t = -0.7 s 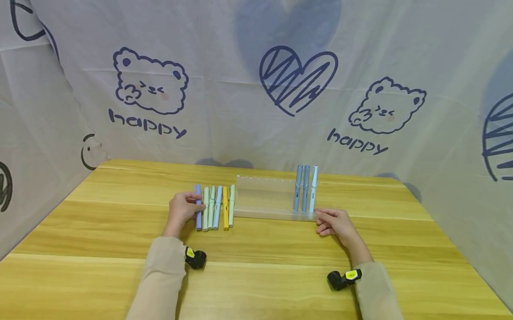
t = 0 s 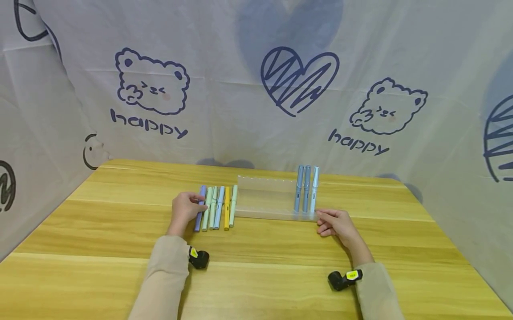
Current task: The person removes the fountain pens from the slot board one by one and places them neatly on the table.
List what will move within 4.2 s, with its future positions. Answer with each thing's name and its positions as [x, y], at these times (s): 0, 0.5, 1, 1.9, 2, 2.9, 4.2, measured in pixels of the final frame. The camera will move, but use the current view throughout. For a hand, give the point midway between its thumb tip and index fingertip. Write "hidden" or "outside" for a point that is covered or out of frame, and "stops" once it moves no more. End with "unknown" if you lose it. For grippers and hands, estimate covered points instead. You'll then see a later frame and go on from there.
left hand: [206, 201] [205, 201] [204, 198] [209, 186] [211, 186] [238, 182] [273, 180]

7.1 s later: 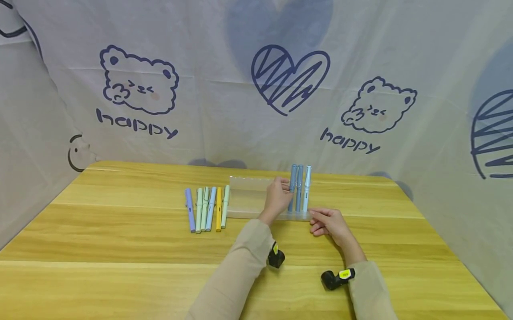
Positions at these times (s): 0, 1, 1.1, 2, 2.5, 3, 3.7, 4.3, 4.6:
dark blue fountain pen: [292, 188] [290, 187] [290, 186] [284, 181] [275, 182] [261, 183] [246, 184] [231, 185] [223, 187]
left hand: [287, 186] [286, 185] [286, 184] [282, 176] [273, 175] [260, 174] [247, 174] [232, 175] [224, 178]

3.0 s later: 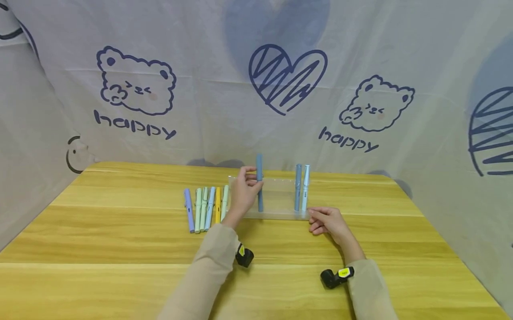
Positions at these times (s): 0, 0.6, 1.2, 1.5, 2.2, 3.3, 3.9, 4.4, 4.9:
dark blue fountain pen: [260, 183] [246, 185] [230, 186] [221, 188] [201, 191] [180, 205] [178, 214] stops
left hand: [259, 174] [245, 174] [230, 175] [223, 178] [206, 181] [186, 193] [186, 203] stops

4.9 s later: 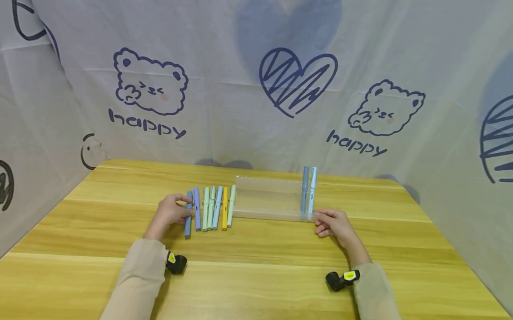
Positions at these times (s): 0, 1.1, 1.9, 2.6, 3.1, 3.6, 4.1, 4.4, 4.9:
left hand: [194, 204] [191, 202] [201, 190] [230, 187] [245, 187] [259, 188] [271, 189] [277, 190] [285, 190]

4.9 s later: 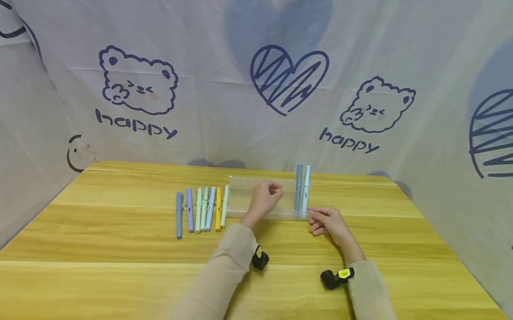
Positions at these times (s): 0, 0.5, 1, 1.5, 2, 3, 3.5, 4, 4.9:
dark blue fountain pen: [298, 188] [298, 188] [298, 188] [298, 188] [298, 188] [299, 188] [299, 184] [292, 184] [264, 183]
left hand: [279, 188] [287, 188] [293, 189] [299, 191] [301, 194] [301, 193] [298, 189] [293, 186] [267, 185]

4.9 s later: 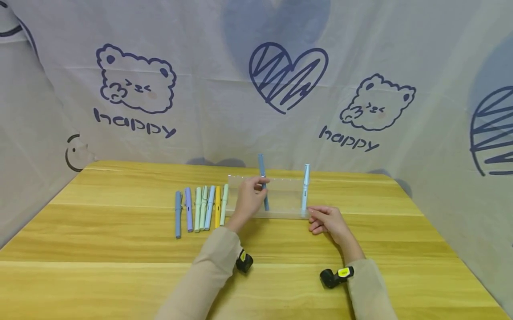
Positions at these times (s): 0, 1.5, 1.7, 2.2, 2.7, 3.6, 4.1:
dark blue fountain pen: [264, 182] [224, 187] [219, 186] [198, 183] [179, 187] [174, 209] [174, 213]
left hand: [266, 184] [229, 187] [223, 187] [205, 185] [187, 187] [182, 208] [180, 210]

